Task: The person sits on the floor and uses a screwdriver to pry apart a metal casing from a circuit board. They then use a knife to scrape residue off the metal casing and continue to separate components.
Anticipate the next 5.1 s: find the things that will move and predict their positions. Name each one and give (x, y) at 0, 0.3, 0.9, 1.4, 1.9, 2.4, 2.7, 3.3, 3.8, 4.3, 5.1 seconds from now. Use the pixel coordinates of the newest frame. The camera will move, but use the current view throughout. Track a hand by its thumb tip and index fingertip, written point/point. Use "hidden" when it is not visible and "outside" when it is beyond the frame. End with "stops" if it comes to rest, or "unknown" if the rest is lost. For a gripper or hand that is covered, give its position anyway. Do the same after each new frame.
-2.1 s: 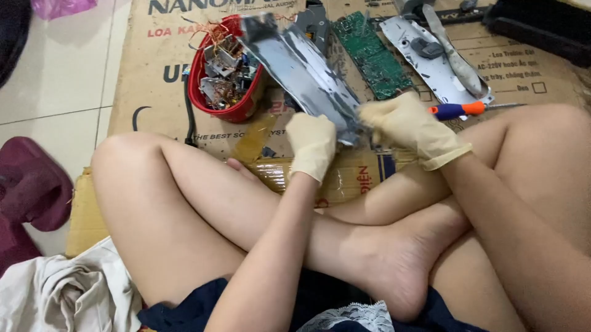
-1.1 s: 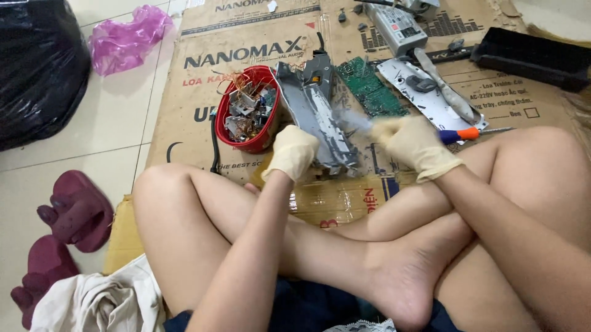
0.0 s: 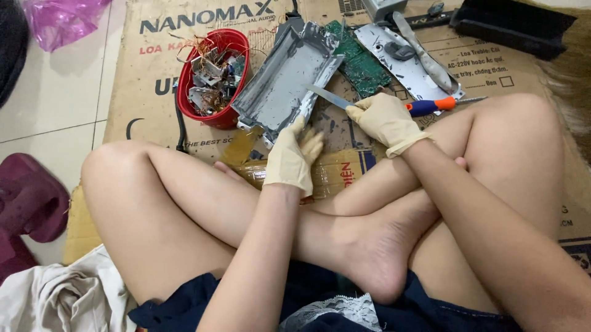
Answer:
grey metal casing: (288, 81) (288, 79) (283, 63) (283, 66) (288, 63) (286, 66) (288, 67) (286, 67) (290, 71) stops
yellow-handled knife: (349, 106) (350, 105) (336, 105) (333, 100) (329, 112) (328, 114) (334, 109) (329, 110) (326, 119) (333, 112) (340, 102)
left hand: (298, 122)/(299, 135) (277, 104)/(294, 117) (270, 102)/(265, 111) (273, 108)/(273, 121) (274, 106)/(278, 123) (272, 110)/(278, 130) (277, 112)/(280, 128) (280, 105)/(297, 113) (282, 110)/(279, 127) (282, 107)/(281, 131) (285, 114)/(274, 133)
right hand: (349, 113)/(353, 111) (347, 112)/(354, 109) (341, 113)/(337, 102) (335, 112)/(331, 103) (329, 120)/(326, 109) (331, 122)/(325, 110) (333, 118)/(330, 106) (328, 118)/(328, 107) (326, 125)/(321, 114) (333, 121)/(330, 108) (339, 113)/(333, 106)

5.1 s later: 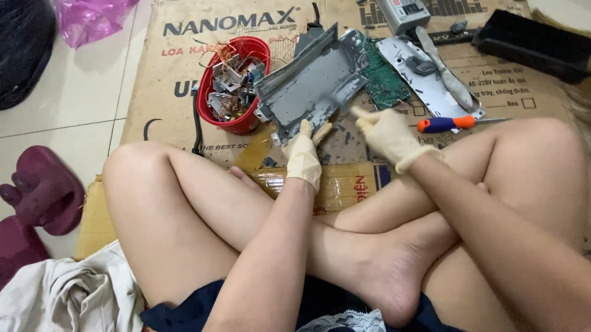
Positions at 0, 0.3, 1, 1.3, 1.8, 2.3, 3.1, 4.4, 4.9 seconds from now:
yellow-handled knife: (360, 115) (361, 118) (349, 126) (355, 122) (350, 132) (357, 131) (373, 120) (389, 118) (365, 124)
left hand: (301, 123)/(289, 141) (303, 125)/(290, 138) (304, 125)/(289, 143) (302, 123)/(296, 136) (313, 107)/(292, 137) (302, 119)/(295, 139) (301, 122)/(293, 139) (319, 133)/(333, 145) (293, 118)/(284, 132)
right hand: (358, 126)/(352, 118) (357, 127)/(356, 118) (352, 132)/(347, 120) (350, 130)/(352, 122) (353, 142)/(350, 130) (362, 140)/(357, 130) (377, 126)/(374, 120) (380, 118)/(382, 121) (358, 132)/(364, 123)

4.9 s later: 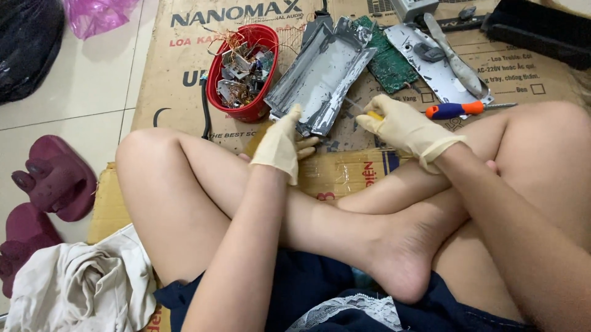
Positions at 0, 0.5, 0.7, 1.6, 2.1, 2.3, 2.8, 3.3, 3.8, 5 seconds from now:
grey metal casing: (320, 76) (299, 70) (294, 65) (378, 124) (373, 149) (376, 138) (357, 150) (350, 165) (350, 166) (353, 173)
yellow-handled knife: (368, 113) (384, 87) (406, 83) (417, 60) (405, 100) (411, 102) (409, 118) (401, 115) (403, 113) (401, 109)
left hand: (295, 107)/(286, 123) (283, 105)/(277, 105) (268, 93)/(264, 106) (302, 79)/(298, 93) (302, 64)/(324, 101) (313, 82)/(343, 110) (345, 138)/(321, 141) (335, 148)/(311, 147) (341, 150)/(314, 152) (331, 156)/(321, 163)
right hand: (360, 121)/(366, 112) (388, 97)/(384, 87) (407, 90)/(402, 83) (428, 119)/(414, 81) (390, 125)/(395, 124) (389, 123)/(399, 121) (393, 94)/(388, 115) (408, 109)/(414, 113) (408, 112)/(422, 112) (404, 104)/(419, 107)

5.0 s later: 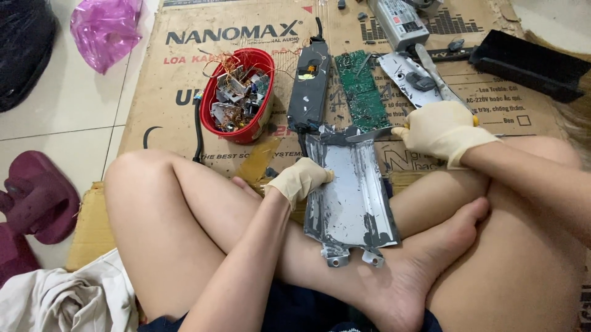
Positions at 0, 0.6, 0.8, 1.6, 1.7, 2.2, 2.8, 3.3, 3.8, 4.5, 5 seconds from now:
yellow-handled knife: (397, 132) (395, 132) (388, 121) (396, 125) (396, 128) (393, 132) (403, 116) (395, 137) stops
left hand: (328, 177)/(317, 183) (328, 177)/(319, 183) (328, 178)/(320, 184) (329, 177)/(320, 183) (329, 177)/(323, 184) (330, 176)/(323, 182) (330, 175)/(323, 181) (350, 177)/(323, 173) (346, 175)/(324, 174) (346, 191)/(321, 171) (344, 188)/(327, 177)
right hand: (401, 128)/(415, 131) (396, 131)/(415, 138) (388, 116)/(413, 120) (393, 130)/(406, 126) (392, 129)/(411, 128) (396, 134)/(407, 126) (404, 122)/(420, 131) (361, 142)/(363, 139) (361, 138)/(373, 133) (336, 138)/(357, 136) (351, 135)/(360, 137)

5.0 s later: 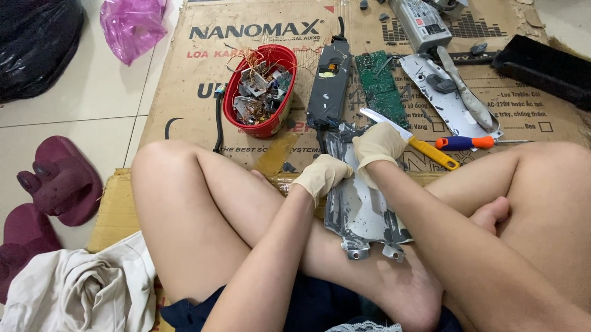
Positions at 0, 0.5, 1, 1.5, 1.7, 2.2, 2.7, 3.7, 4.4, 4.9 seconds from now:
yellow-handled knife: (410, 139) (410, 139) (410, 139) (414, 134) (413, 111) (414, 135) (408, 124) (407, 129) (409, 132) (402, 127)
left hand: (358, 187)/(341, 176) (359, 170)/(338, 170) (366, 174)/(336, 171) (360, 170)/(337, 170) (359, 173)/(336, 170) (362, 176)/(334, 172) (363, 189)/(334, 173) (360, 177)/(335, 177) (351, 199)/(338, 178) (358, 191)/(342, 179)
right hand: (368, 134)/(377, 137) (341, 138)/(348, 136) (438, 104)/(432, 112) (411, 146)/(417, 134) (415, 119)/(412, 120) (411, 135)/(424, 135) (415, 126)/(419, 125) (409, 130)/(417, 129) stops

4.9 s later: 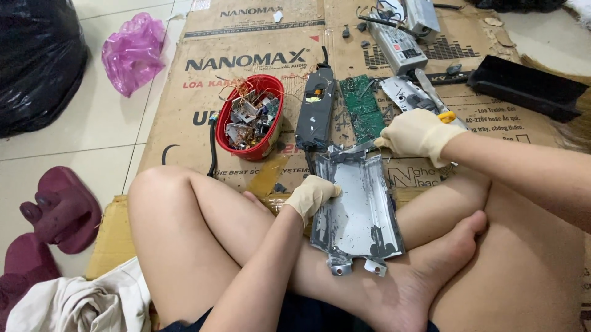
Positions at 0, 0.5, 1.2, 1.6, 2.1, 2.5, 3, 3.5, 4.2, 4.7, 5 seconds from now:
yellow-handled knife: (382, 142) (381, 144) (387, 151) (386, 152) (385, 156) (383, 154) (384, 153) (379, 150) (376, 154) (371, 149) (382, 156)
left hand: (346, 205)/(331, 194) (344, 195)/(317, 191) (345, 190)/(322, 191) (347, 193)/(325, 190) (336, 195)/(326, 202) stops
right hand: (384, 144)/(394, 144) (382, 143)/(392, 148) (385, 150)/(392, 154) (383, 154)/(394, 154) (386, 157)/(401, 160) (388, 157)/(395, 160) (387, 156)/(395, 159) (380, 150)/(393, 153) (376, 153)/(393, 166) (368, 147)/(380, 150) (380, 151)/(391, 156)

